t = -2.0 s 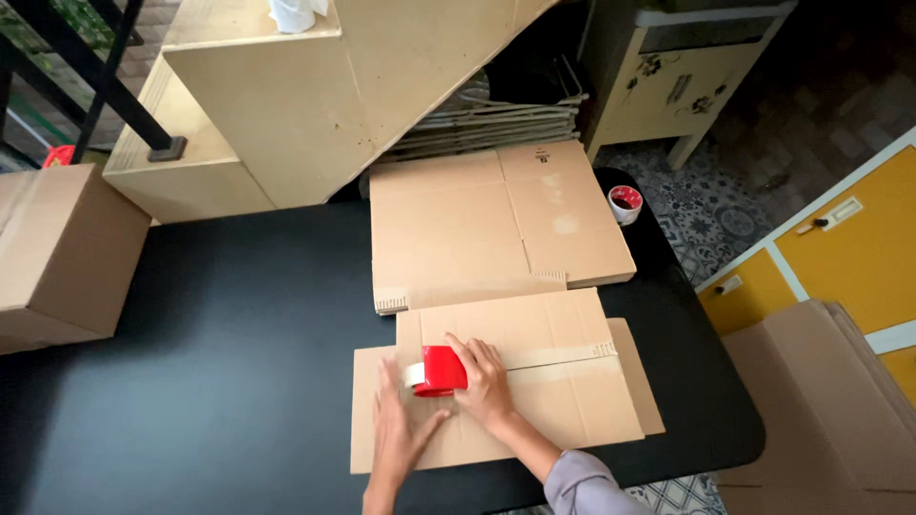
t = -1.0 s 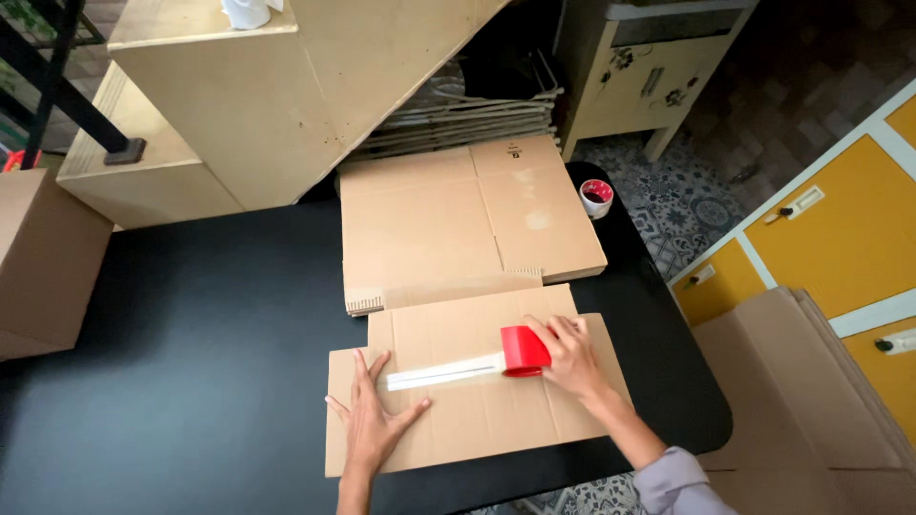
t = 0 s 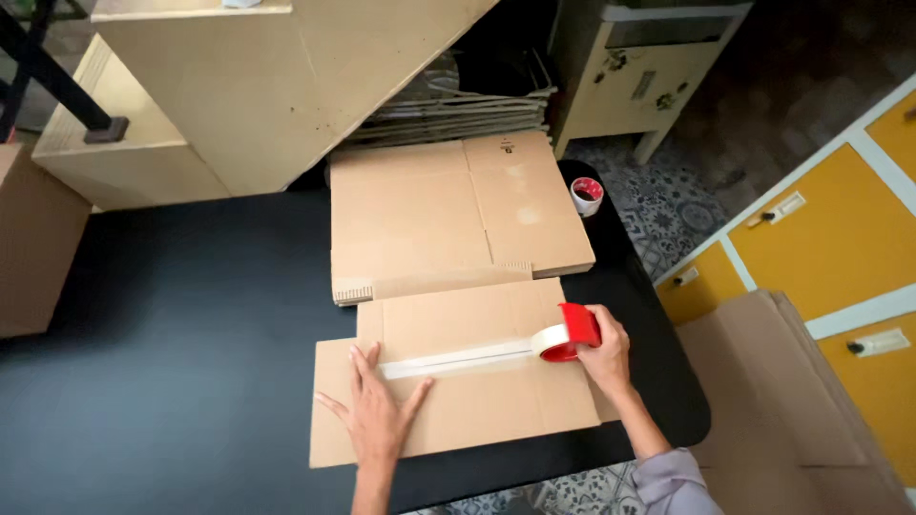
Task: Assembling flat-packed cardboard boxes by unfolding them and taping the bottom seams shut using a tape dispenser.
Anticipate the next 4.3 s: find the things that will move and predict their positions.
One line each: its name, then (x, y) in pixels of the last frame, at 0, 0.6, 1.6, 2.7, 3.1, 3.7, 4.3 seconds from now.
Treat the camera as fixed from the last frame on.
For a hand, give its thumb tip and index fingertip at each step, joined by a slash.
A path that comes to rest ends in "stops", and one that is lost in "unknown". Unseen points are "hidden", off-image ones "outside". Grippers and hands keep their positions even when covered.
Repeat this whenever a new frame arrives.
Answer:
red tape dispenser: (568, 333) (646, 311) (602, 351) (609, 350) (605, 351) (595, 347) (585, 347)
left hand: (421, 380)/(362, 354) (429, 379)/(371, 350) (537, 399)/(508, 360) (593, 376)/(575, 334) (593, 377)/(579, 341) (591, 370)/(579, 337) (584, 363)/(577, 337)
right hand: (580, 337)/(582, 314) (643, 323)/(649, 296) (585, 356)/(581, 356) (598, 353)/(596, 355) (601, 351)/(593, 350) (590, 370)/(589, 308) (575, 365)/(570, 329)

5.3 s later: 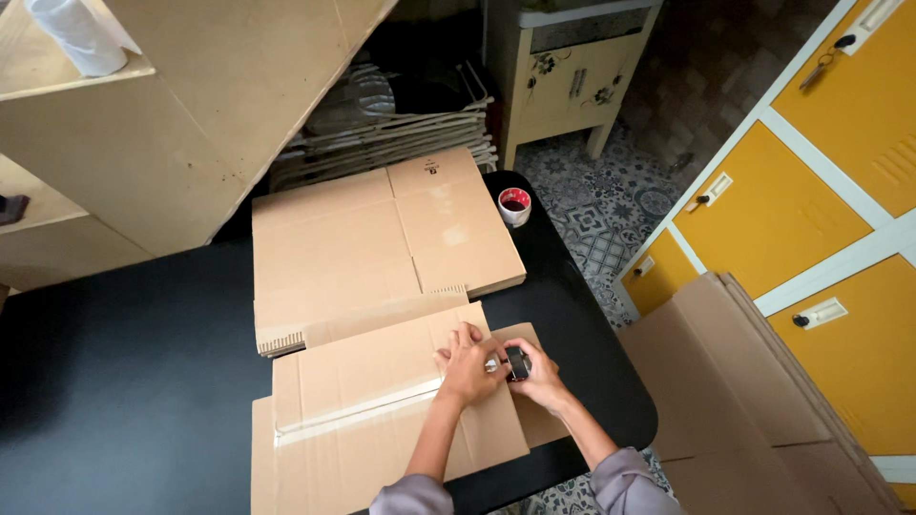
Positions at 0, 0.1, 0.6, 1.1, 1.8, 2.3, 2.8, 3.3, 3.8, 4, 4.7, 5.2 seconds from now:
brown cardboard box: (392, 406) (392, 406) (392, 406) (392, 406) (392, 406) (392, 406) (392, 406) (392, 406) (362, 413) (361, 401) (360, 417) (346, 406)
red tape dispenser: (517, 362) (515, 362) (521, 364) (604, 360) (580, 358) stops
left hand: (507, 369)/(501, 361) (506, 369)/(500, 361) (502, 363)/(498, 360) (459, 384)/(469, 355) (421, 400)/(424, 366) (421, 404)/(424, 367) (481, 394)/(474, 359) (315, 448)/(313, 410) (245, 449)/(222, 439) (244, 431)/(228, 422) (229, 505)/(214, 481) (313, 392)/(275, 349)
right hand: (508, 385)/(505, 346) (507, 385)/(504, 346) (511, 385)/(509, 347) (562, 368)/(556, 332) (524, 379)/(516, 338) (485, 378)/(491, 340) (490, 395)/(490, 361) (484, 395)/(483, 361) (458, 394)/(468, 362) (447, 379)/(460, 360) (478, 421)/(482, 405) (456, 415)/(467, 390)

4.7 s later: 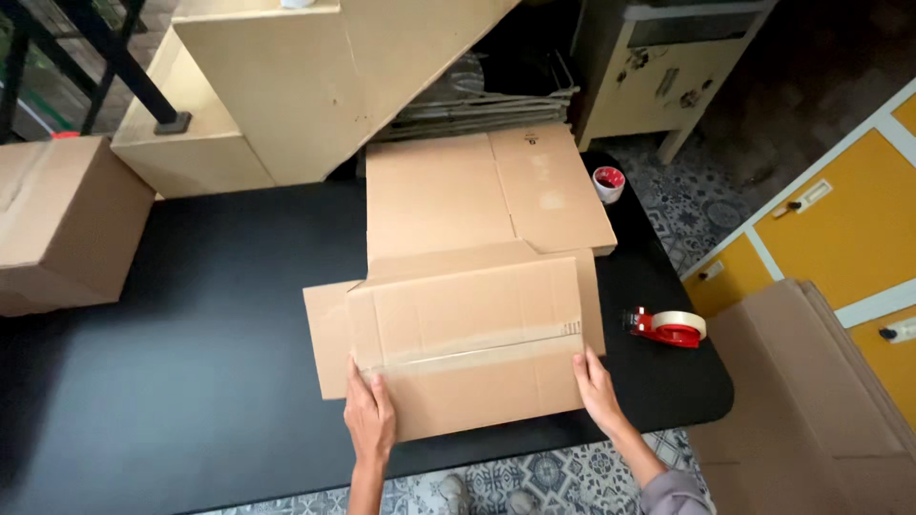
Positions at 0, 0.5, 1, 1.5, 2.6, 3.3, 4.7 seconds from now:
brown cardboard box: (467, 343) (463, 328) (461, 335) (474, 317) (475, 334) (489, 307) (482, 337)
left hand: (376, 381)/(359, 363) (471, 292)/(447, 249) (472, 361)/(451, 321) (476, 398)/(461, 336) (467, 242)/(458, 251) (523, 368)/(507, 369) (396, 301)/(404, 258)
right hand: (582, 360)/(581, 351) (563, 351)/(572, 333) (469, 314)/(460, 288) (485, 402)/(471, 331) (486, 421)/(489, 357) (524, 441)/(519, 406) (514, 398)/(523, 389)

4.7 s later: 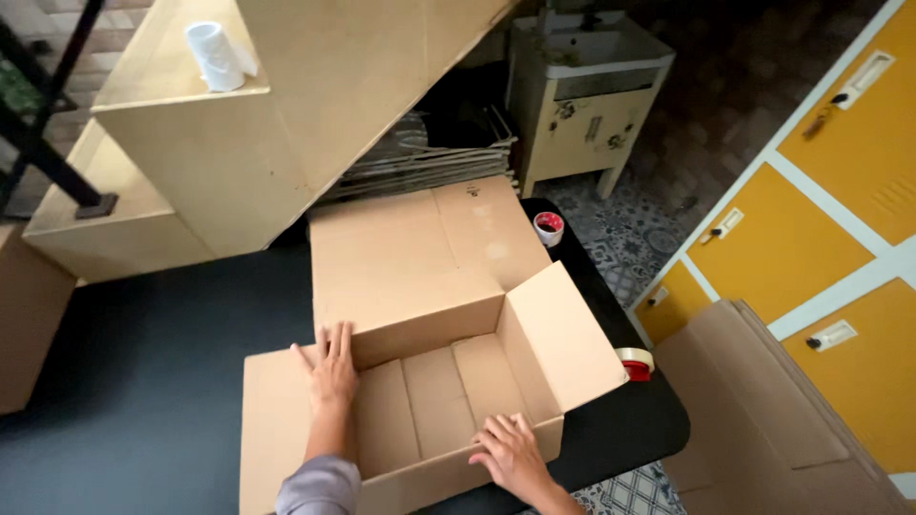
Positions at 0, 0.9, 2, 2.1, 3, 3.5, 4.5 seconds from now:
brown cardboard box: (437, 393) (428, 386) (418, 401) (418, 402) (439, 401) (436, 377) (431, 361)
left hand: (343, 367)/(348, 322) (368, 436)/(357, 416) (309, 447)/(267, 435) (285, 451)/(230, 455) outside/(354, 466) (352, 476)/(354, 469) (417, 301)/(404, 268)
right hand: (471, 459)/(478, 447) (480, 452)/(478, 424) (516, 388)/(519, 353) (517, 386)/(519, 351) (547, 398)/(527, 377) (547, 418)/(544, 412) (478, 415)/(486, 381)

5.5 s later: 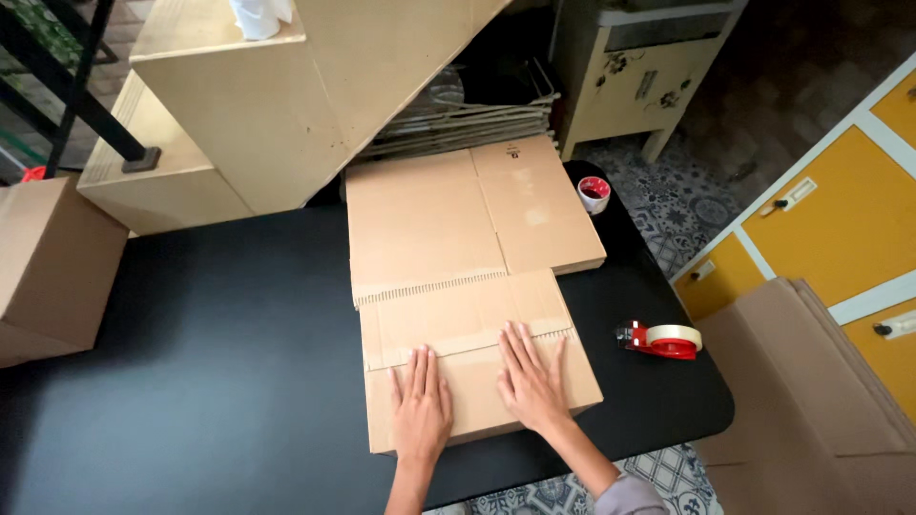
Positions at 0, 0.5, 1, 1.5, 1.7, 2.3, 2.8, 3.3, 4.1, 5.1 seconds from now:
red tape dispenser: (664, 340) (664, 340) (664, 340) (657, 338) (653, 341) (498, 334) (495, 339) (472, 323) (410, 347) (404, 344)
left hand: (442, 385)/(432, 354) (443, 387)/(433, 359) (480, 382)/(458, 351) (480, 372)/(465, 342) (464, 375)/(464, 346) (417, 377)/(417, 361) (446, 350)/(445, 356) (427, 363)/(430, 366) (354, 378)/(356, 380) (341, 365)/(345, 368)
right hand: (505, 375)/(500, 338) (504, 376)/(500, 341) (524, 370)/(517, 345) (669, 356)/(680, 308) (673, 347)/(671, 331) (541, 339)/(517, 317) (509, 347)/(527, 311) (493, 324)/(478, 301) (425, 354)/(402, 321) (419, 353)/(412, 311)

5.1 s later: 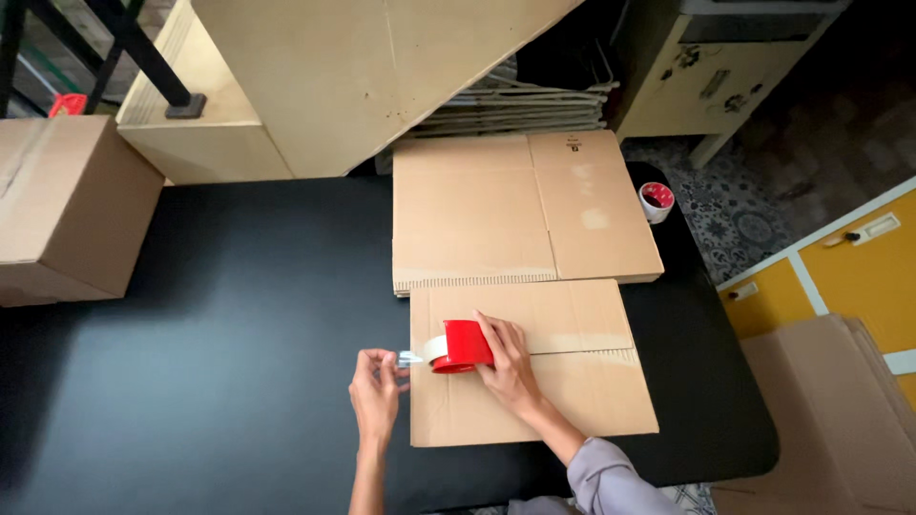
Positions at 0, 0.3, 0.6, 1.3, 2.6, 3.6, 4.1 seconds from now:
red tape dispenser: (459, 348) (459, 350) (455, 351) (455, 350) (575, 330) (662, 352) (645, 358)
left hand: (386, 357)/(390, 360) (390, 356)/(393, 360) (395, 358)/(397, 360) (400, 393)/(408, 366) (471, 381)/(408, 326) (473, 385)/(422, 329) (481, 388)/(456, 358)
right hand: (474, 359)/(474, 316) (472, 362)/(469, 319) (470, 363)/(468, 317) (465, 366)/(468, 315) (597, 351)/(591, 317) (665, 372)/(670, 338) (639, 359)/(659, 345)

